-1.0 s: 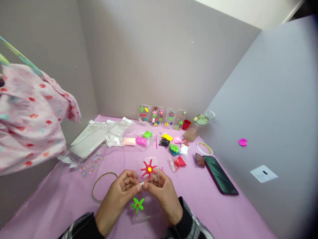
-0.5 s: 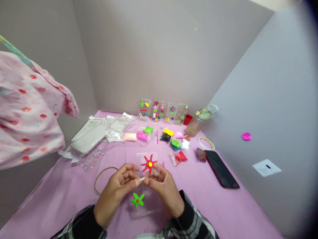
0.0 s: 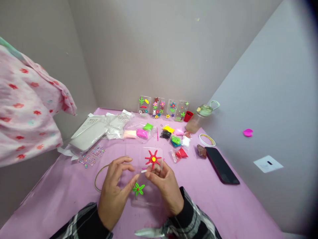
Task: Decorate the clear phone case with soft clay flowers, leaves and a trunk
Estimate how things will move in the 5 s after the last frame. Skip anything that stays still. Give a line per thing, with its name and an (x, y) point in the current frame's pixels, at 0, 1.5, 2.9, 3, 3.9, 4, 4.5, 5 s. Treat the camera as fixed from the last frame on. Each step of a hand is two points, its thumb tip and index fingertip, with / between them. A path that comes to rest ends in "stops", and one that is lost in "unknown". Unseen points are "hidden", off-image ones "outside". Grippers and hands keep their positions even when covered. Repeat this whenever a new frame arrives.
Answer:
clear phone case with red clay flower: (149, 177) (147, 179) (154, 171) (154, 171) (145, 178) (144, 178) (142, 182) (142, 184)
green clay flower: (139, 189) (139, 189) (142, 179) (142, 179) (141, 175) (141, 176) (139, 175) (138, 177)
left hand: (137, 174)/(134, 171) (135, 175)/(138, 178) (136, 173)/(141, 172) (137, 174)/(141, 173) (135, 172)/(135, 174) stops
right hand: (144, 173)/(150, 168) (139, 176)/(145, 166) (153, 165)/(154, 162) (153, 165)/(154, 162) (146, 171)/(145, 167) (146, 171)/(145, 167) (142, 176)/(143, 170) (140, 177)/(142, 173)

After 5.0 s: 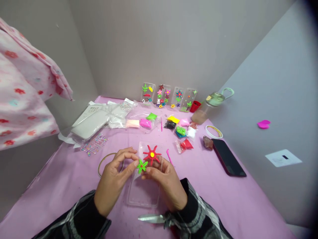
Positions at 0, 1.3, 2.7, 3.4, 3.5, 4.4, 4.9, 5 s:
clear phone case with red clay flower: (146, 175) (148, 173) (148, 175) (147, 175) (147, 175) (143, 171) stops
left hand: (137, 160)/(138, 163) (141, 161)/(140, 158) (144, 166)/(141, 165) (145, 167)/(142, 164) (145, 167)/(142, 163) (134, 153)/(134, 156) stops
right hand: (144, 167)/(146, 163) (146, 166)/(147, 160) (143, 170)/(147, 164) (143, 170)/(147, 164) (143, 170)/(147, 163) (147, 166)/(148, 158) (149, 163)/(149, 159) (150, 161)/(149, 158)

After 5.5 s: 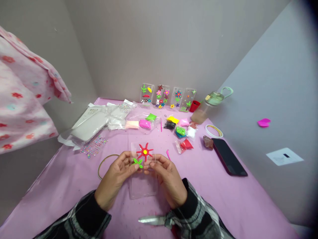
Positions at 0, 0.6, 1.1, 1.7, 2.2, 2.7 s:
left hand: (143, 163)/(139, 156) (141, 162)/(138, 156) (144, 167)/(141, 155) (127, 151)/(127, 148) (117, 162)/(121, 153) (122, 166)/(127, 164)
right hand: (150, 161)/(150, 160) (149, 163)/(149, 160) (150, 161)/(150, 159) (153, 159)/(154, 153) (157, 160)/(158, 147) (159, 161)/(153, 152)

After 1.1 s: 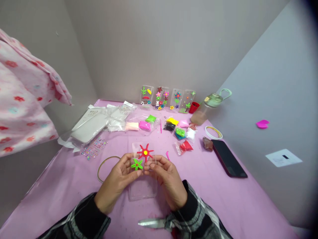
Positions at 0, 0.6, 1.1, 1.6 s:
left hand: (144, 169)/(141, 156) (127, 153)/(127, 150) (117, 163)/(121, 155) (122, 167)/(127, 166)
right hand: (150, 163)/(150, 161) (153, 161)/(154, 154) (157, 161)/(157, 149) (158, 163)/(153, 154)

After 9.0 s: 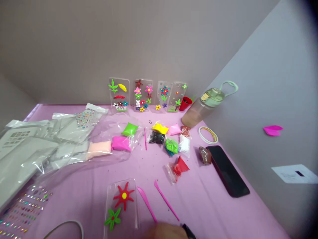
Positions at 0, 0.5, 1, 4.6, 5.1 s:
red clay packet: (178, 169) (175, 167) (185, 167) (191, 180) (191, 180)

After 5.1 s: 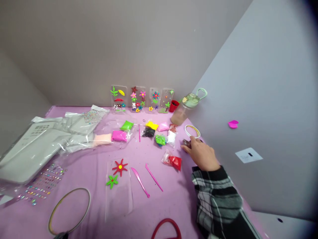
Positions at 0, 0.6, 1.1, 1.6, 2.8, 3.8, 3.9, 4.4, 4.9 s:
brown clay packet: (187, 143) (148, 184) (138, 198) (133, 204) (131, 211) (127, 210) (126, 212) (148, 199) (137, 199)
right hand: (184, 147)/(188, 143) (145, 189)/(145, 194) (142, 196)/(135, 203) (131, 204)/(132, 206) (138, 200)/(134, 210) (131, 210)/(129, 214) (132, 212)/(129, 222) (143, 215)/(138, 175) (134, 217)/(140, 186)

